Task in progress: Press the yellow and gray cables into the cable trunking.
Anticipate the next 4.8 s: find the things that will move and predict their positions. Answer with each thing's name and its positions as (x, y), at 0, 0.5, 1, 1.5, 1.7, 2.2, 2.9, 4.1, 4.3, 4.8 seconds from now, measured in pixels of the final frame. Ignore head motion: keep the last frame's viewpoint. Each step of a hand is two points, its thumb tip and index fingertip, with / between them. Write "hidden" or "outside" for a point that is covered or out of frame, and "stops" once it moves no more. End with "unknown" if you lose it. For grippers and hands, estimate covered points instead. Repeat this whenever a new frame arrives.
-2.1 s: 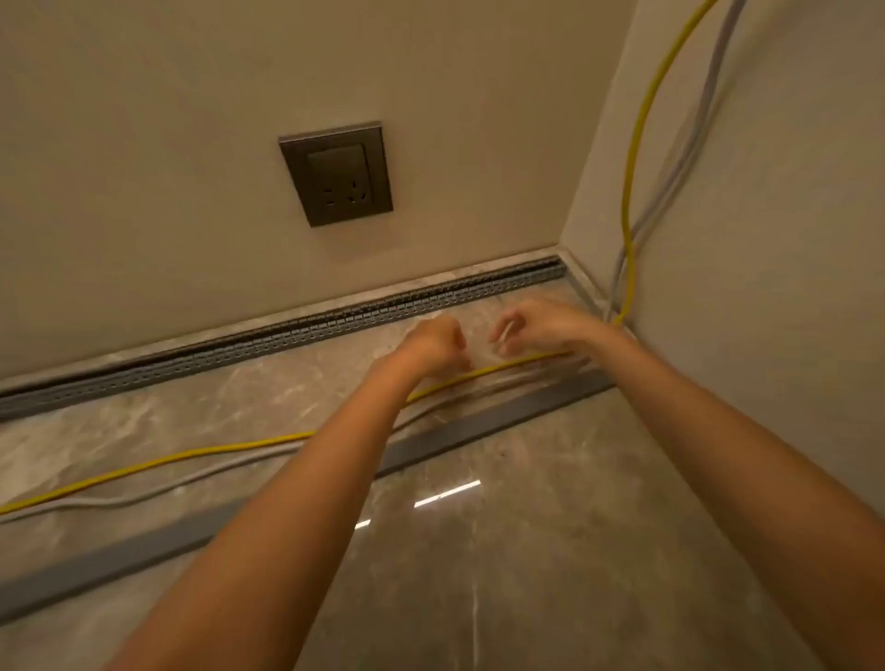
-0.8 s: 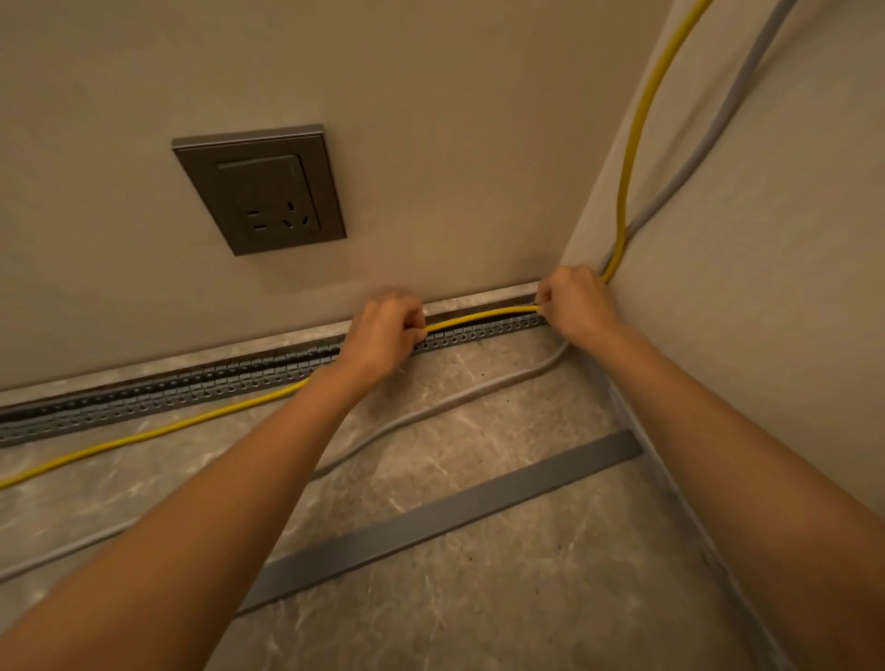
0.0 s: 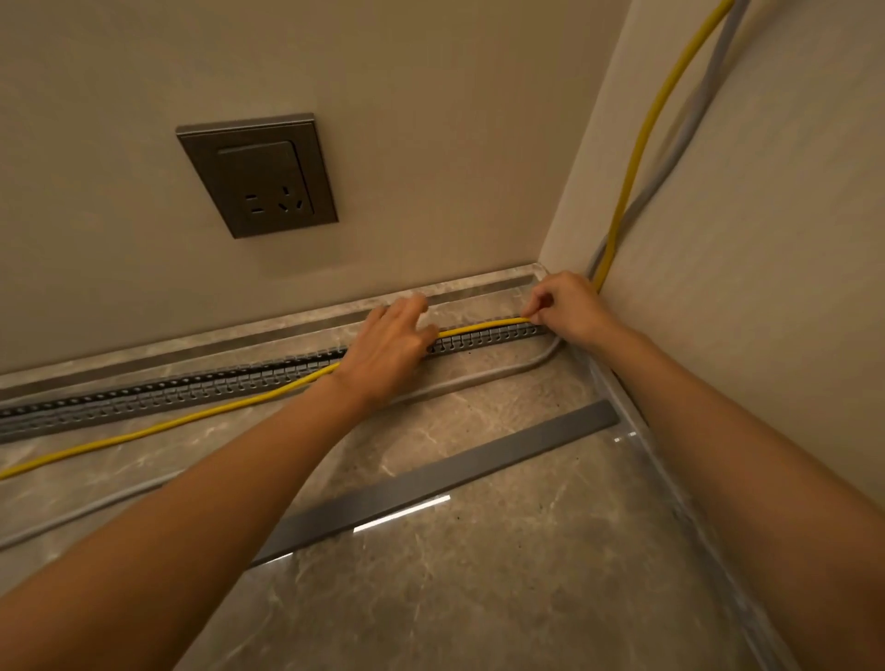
yellow cable: (463, 328) (463, 328) (472, 327) (472, 330) (336, 361) (333, 359) (351, 355) (361, 354) (358, 352) (350, 351)
gray cable: (442, 387) (442, 387) (442, 387) (489, 374) (484, 348) (477, 326) (481, 327) (337, 375) (330, 357) (317, 351)
slotted gray cable trunking: (242, 383) (243, 382) (246, 379) (149, 392) stops
left hand: (407, 366)/(418, 348) (420, 336)/(429, 317) (426, 316)/(434, 310) (444, 360)/(450, 327) (419, 339)/(426, 331) (412, 335)/(415, 337) (449, 328)/(435, 322) (333, 377)/(341, 349) (326, 368)/(340, 341) (329, 350)/(323, 338)
right hand: (536, 316)/(527, 311) (534, 315)/(529, 307) (542, 315)/(531, 311) (531, 364)/(530, 335) (542, 343)/(532, 320) (541, 321)/(519, 307) (506, 320)/(515, 314) (381, 347)/(376, 335) (377, 340)/(378, 337) (386, 334)/(384, 328)

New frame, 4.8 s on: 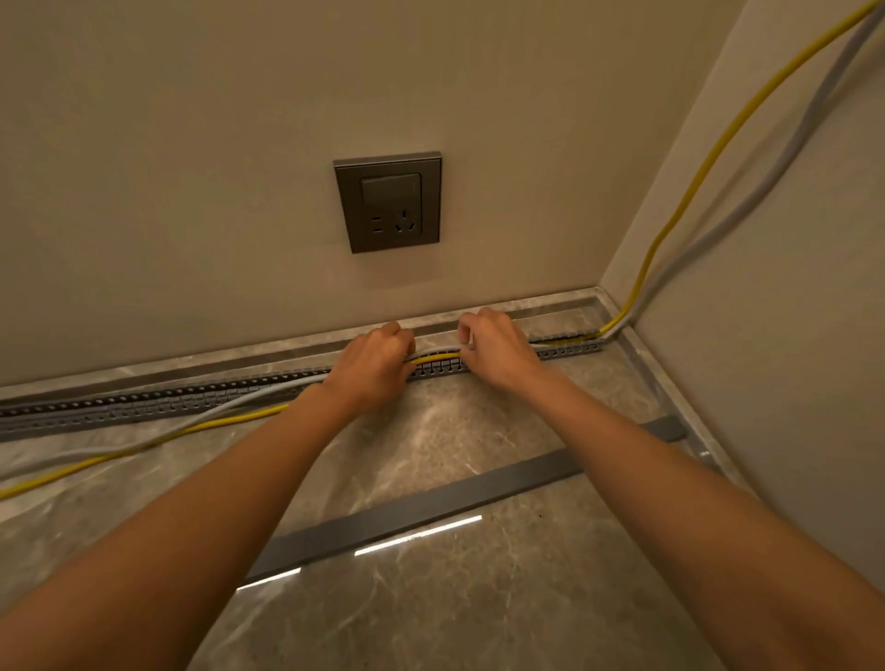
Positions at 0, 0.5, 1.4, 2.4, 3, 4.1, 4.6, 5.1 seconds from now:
yellow cable: (434, 358) (442, 355) (321, 380) (331, 370) (327, 374) (249, 386) (219, 382) (88, 425)
gray cable: (436, 351) (442, 348) (314, 363) (334, 365) (330, 367) (253, 378) (222, 373) (223, 387)
left hand: (416, 357)/(408, 345) (401, 358)/(408, 350) (404, 352)/(409, 349) (293, 367)/(307, 357) (281, 371)/(290, 361) (211, 379)/(206, 366) (152, 381)/(177, 370) (167, 387)/(182, 380)
right hand: (467, 344)/(464, 339) (476, 343)/(471, 347) (473, 350)/(471, 337) (367, 359)/(367, 352) (365, 363)/(369, 362) (288, 383)/(283, 370) (255, 376)/(260, 370) (264, 389)/(262, 388)

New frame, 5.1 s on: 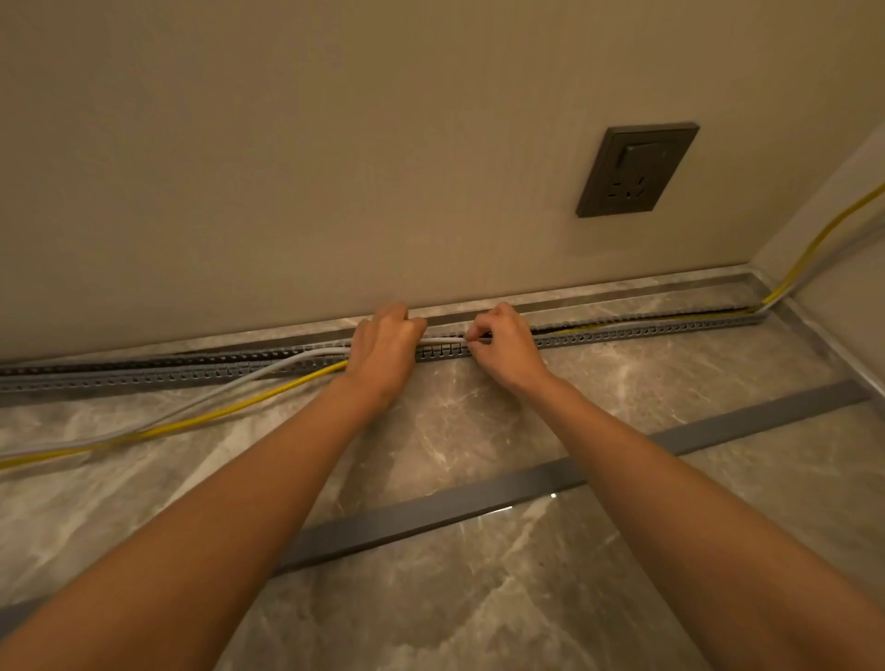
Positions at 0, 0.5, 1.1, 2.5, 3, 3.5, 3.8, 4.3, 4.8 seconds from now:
yellow cable: (332, 368) (335, 360) (457, 344) (319, 351) (321, 356) (215, 376) (219, 375) (252, 369) (204, 367)
gray cable: (442, 339) (454, 342) (355, 347) (320, 344) (322, 351) (325, 355) (325, 363) (258, 362) (205, 361)
slotted gray cable trunking: (325, 360) (427, 348) (422, 347) (376, 360) (390, 360) (383, 358) (379, 360) (444, 348) (434, 353)
left hand: (406, 335)/(408, 331) (418, 342)/(416, 332) (419, 358)/(422, 320) (277, 340)/(291, 336) (259, 372)/(265, 376) (285, 392)/(282, 399) (263, 410)/(282, 389) (190, 334)/(195, 315) (150, 367)/(172, 347)
right hand: (477, 343)/(469, 343) (493, 362)/(473, 333) (481, 363)/(477, 340) (343, 355)/(349, 350) (346, 356)/(352, 349) (349, 357)/(350, 353) (353, 375)/(349, 356) (312, 360)/(302, 338) (231, 370)/(231, 360)

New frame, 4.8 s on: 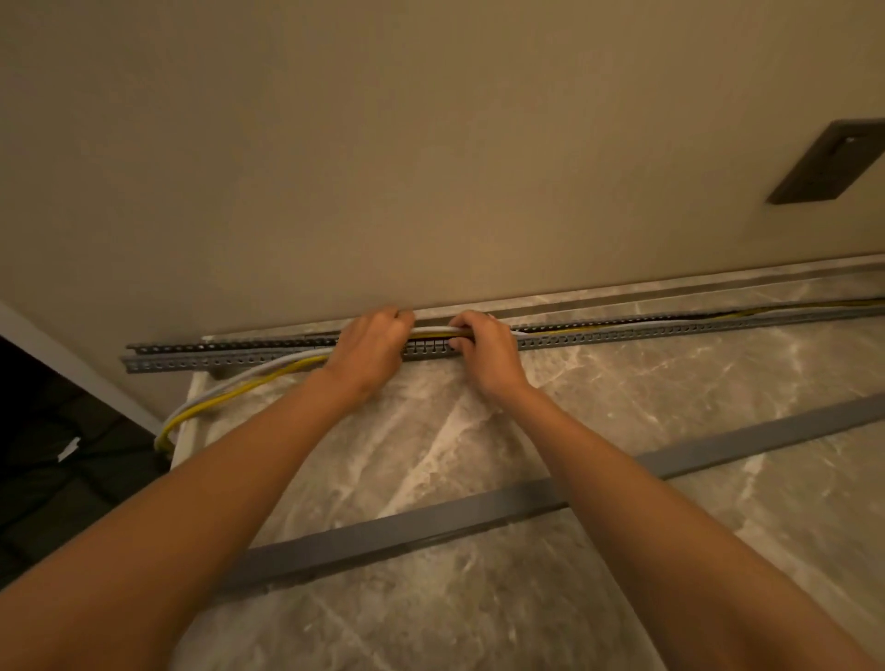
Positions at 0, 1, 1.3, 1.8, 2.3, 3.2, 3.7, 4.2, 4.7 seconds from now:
yellow cable: (431, 335) (553, 334) (550, 335) (329, 342) (329, 340) (329, 342) (231, 359) (203, 366) (215, 339)
gray cable: (433, 329) (445, 343) (435, 341) (331, 338) (337, 335) (334, 339) (235, 352) (213, 355) (224, 332)
slotted gray cable trunking: (553, 336) (565, 336) (567, 332) (567, 329) (572, 339) (565, 346) (563, 342) (580, 344) (585, 346)
left hand: (393, 333)/(402, 316) (414, 353)/(422, 336) (389, 338)/(407, 318) (307, 346)/(300, 333) (278, 338)/(300, 328) (283, 336)/(305, 312) (180, 375)/(181, 383) (176, 389)/(140, 408) (170, 343)/(171, 337)
right hand: (455, 339)/(450, 330) (462, 353)/(461, 332) (467, 360)/(466, 339) (365, 355)/(350, 331) (393, 351)/(373, 339) (371, 352)/(359, 325) (235, 355)/(240, 330) (232, 351)/(250, 344) (253, 333)/(261, 335)

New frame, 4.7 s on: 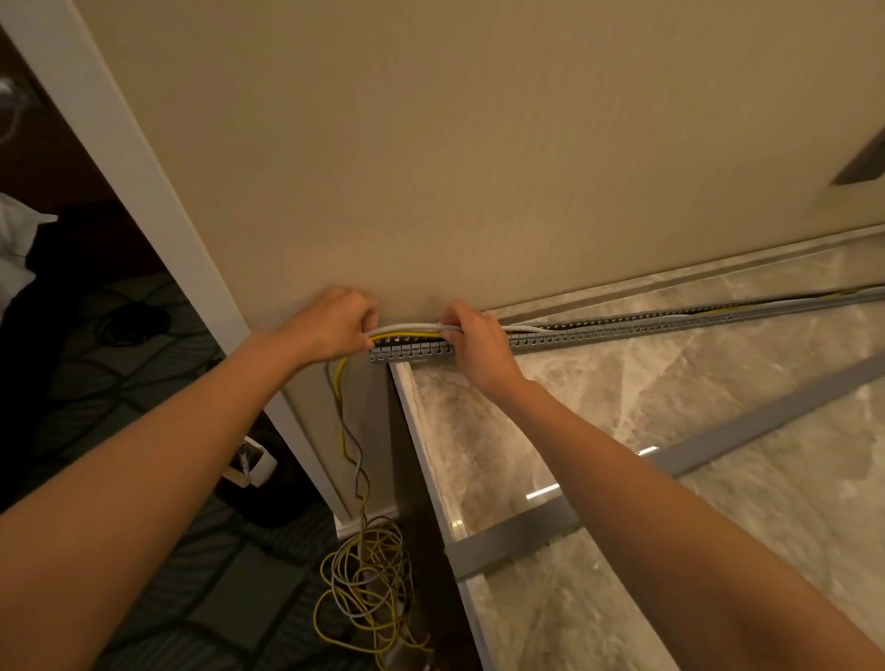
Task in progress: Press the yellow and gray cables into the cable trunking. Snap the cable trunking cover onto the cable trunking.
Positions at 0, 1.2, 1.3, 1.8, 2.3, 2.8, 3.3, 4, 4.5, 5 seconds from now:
yellow cable: (412, 333) (716, 315) (729, 314) outside stops
gray cable: (412, 327) (472, 343) (475, 343) outside stops
slotted gray cable trunking: (657, 321) (665, 316) (666, 315) (666, 308) (586, 319) stops
long gray trunking cover: (684, 454) (684, 454) (684, 454) (684, 454) (767, 438) (780, 426) outside (813, 317) (844, 305) (844, 299)
left hand: (372, 340)/(373, 335) (415, 340)/(422, 336) (424, 342)/(429, 333) (492, 342)/(488, 333) (769, 464)/(740, 425) (856, 419)/(835, 393) outside outside outside outside
right hand: (450, 324)/(448, 326) (501, 349)/(499, 331) (496, 357)/(496, 335) (590, 381)/(572, 337) (794, 446)/(761, 406) outside outside outside/(881, 300) outside outside

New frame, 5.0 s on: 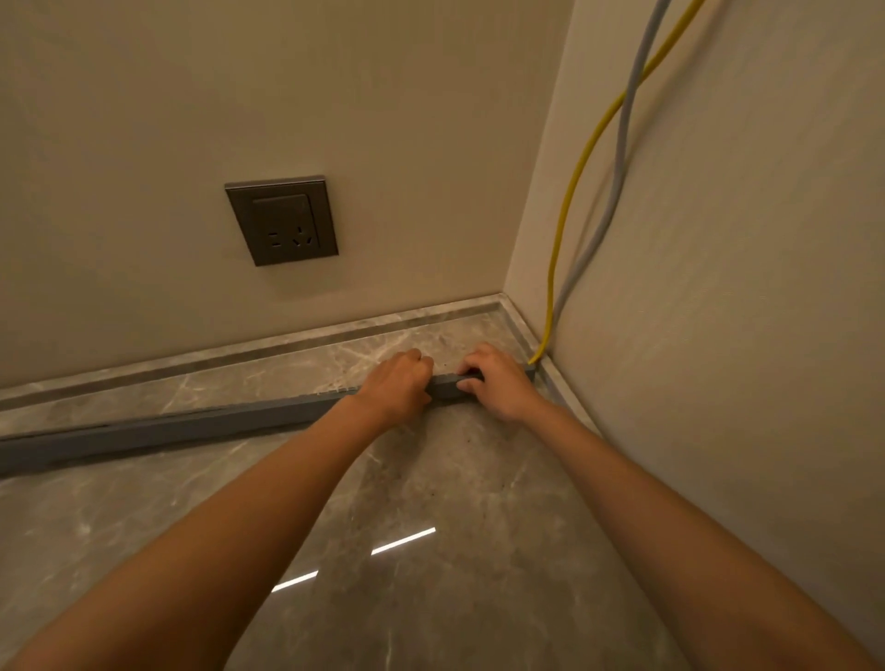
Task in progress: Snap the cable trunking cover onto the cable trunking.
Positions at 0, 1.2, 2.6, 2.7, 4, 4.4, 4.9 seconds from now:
slotted gray cable trunking: (249, 410) (263, 410) (270, 417) (243, 448) (258, 446) (258, 444) (263, 430)
long gray trunking cover: (263, 416) (270, 423) (291, 420) (293, 418) (302, 411) (300, 419) (308, 408)
left hand: (428, 386)/(425, 369) (439, 390)/(438, 370) (472, 391)/(451, 390) (477, 380)/(454, 397) (451, 360)/(440, 388) (483, 412)/(463, 387) (485, 388)/(472, 371)
right hand: (460, 381)/(459, 375) (483, 394)/(480, 373) (495, 365)/(498, 385) (491, 348)/(504, 377) (492, 350)/(509, 381) (495, 354)/(506, 359) (511, 392)/(507, 375)

